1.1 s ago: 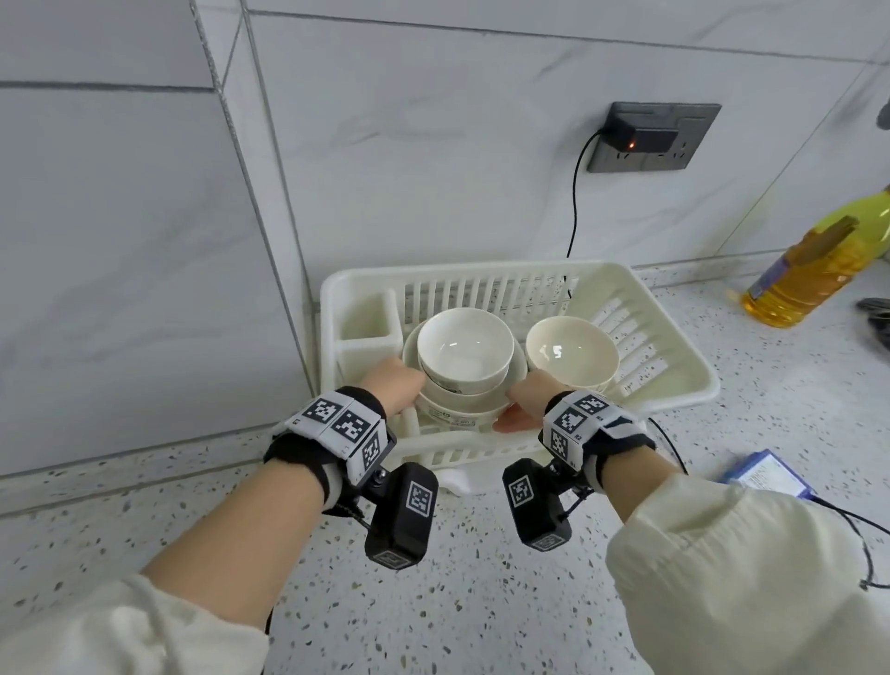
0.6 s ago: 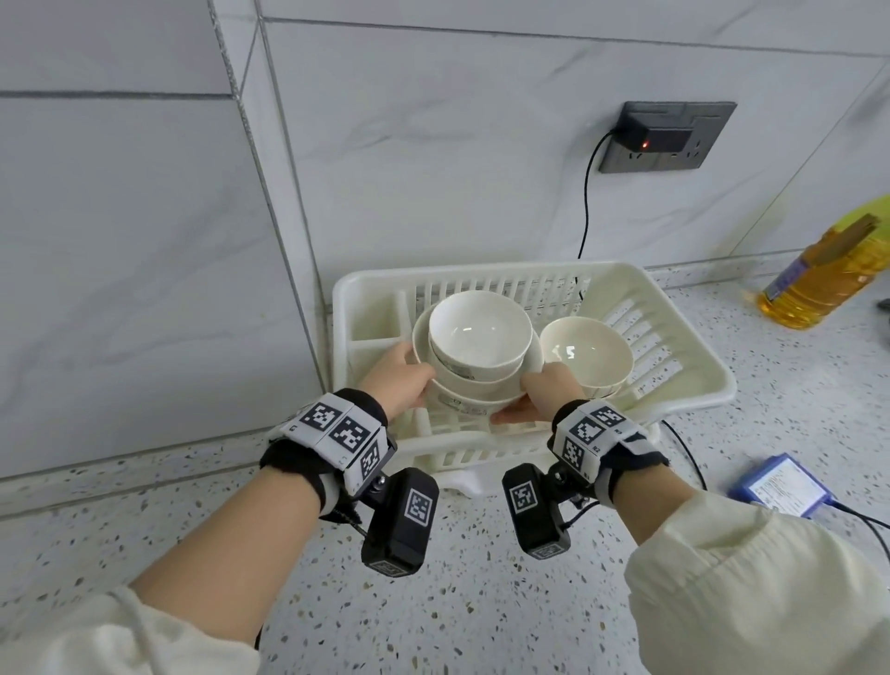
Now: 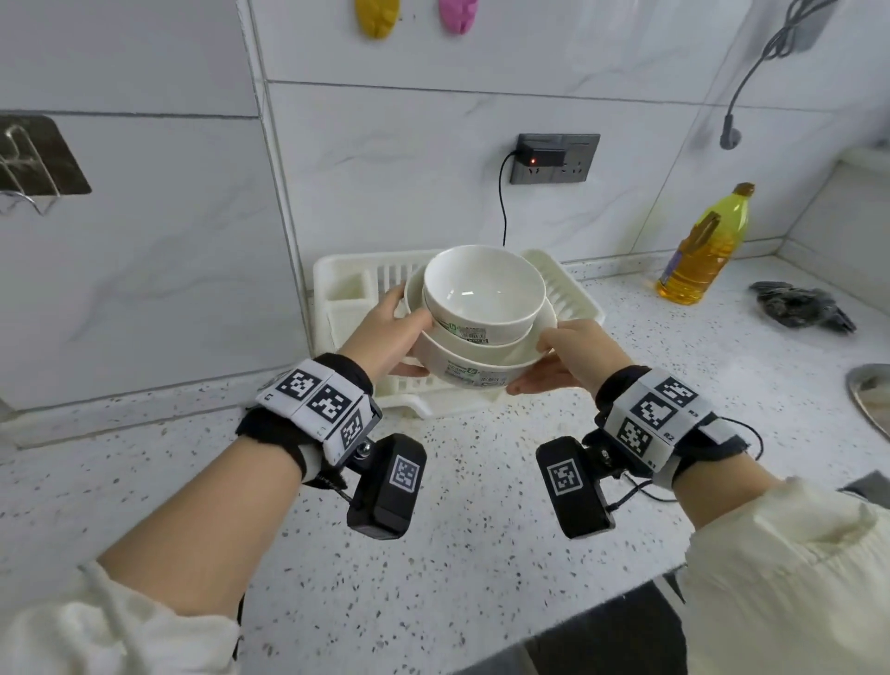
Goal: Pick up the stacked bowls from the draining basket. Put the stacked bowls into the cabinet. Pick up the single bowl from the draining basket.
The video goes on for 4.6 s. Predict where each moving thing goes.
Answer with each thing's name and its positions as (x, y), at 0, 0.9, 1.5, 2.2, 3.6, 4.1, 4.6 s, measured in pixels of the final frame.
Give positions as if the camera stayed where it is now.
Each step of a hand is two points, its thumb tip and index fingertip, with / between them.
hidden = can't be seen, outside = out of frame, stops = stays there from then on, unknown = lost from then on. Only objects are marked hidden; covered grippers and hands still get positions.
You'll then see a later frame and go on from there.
stack of white bowls: (481, 315) outside (453, 660) (414, 626) hidden hidden hidden
left hand: (431, 317)/(427, 283) outside outside/(408, 642) (398, 665)/(369, 626) (471, 395)/(486, 386) (487, 305)/(478, 300) (490, 314)/(474, 311)
right hand: (547, 353)/(523, 350) outside outside/(478, 671) (443, 620)/(443, 610) (504, 412)/(487, 410) (543, 303)/(541, 307) (529, 322)/(520, 326)

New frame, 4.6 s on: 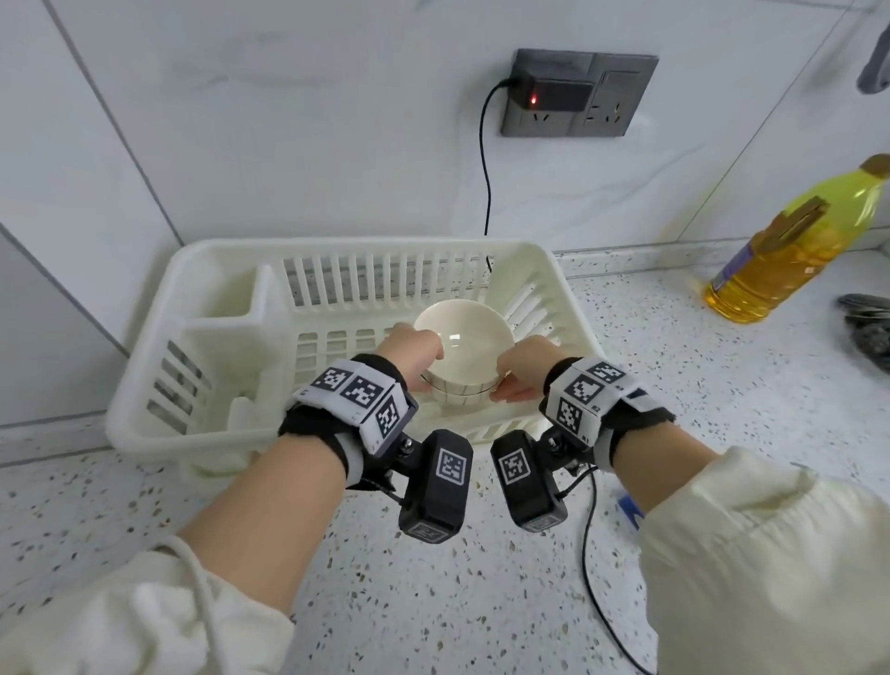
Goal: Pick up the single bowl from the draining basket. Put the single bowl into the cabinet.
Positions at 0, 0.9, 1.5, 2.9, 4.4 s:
cream bowl with grid pattern: (463, 348) (433, 316) outside outside outside
left hand: (434, 358)/(420, 339) (383, 352)/(370, 317) outside/(337, 644) outside/(393, 674) outside
right hand: (496, 370)/(483, 373) (488, 354)/(481, 311) outside outside outside/(461, 668)

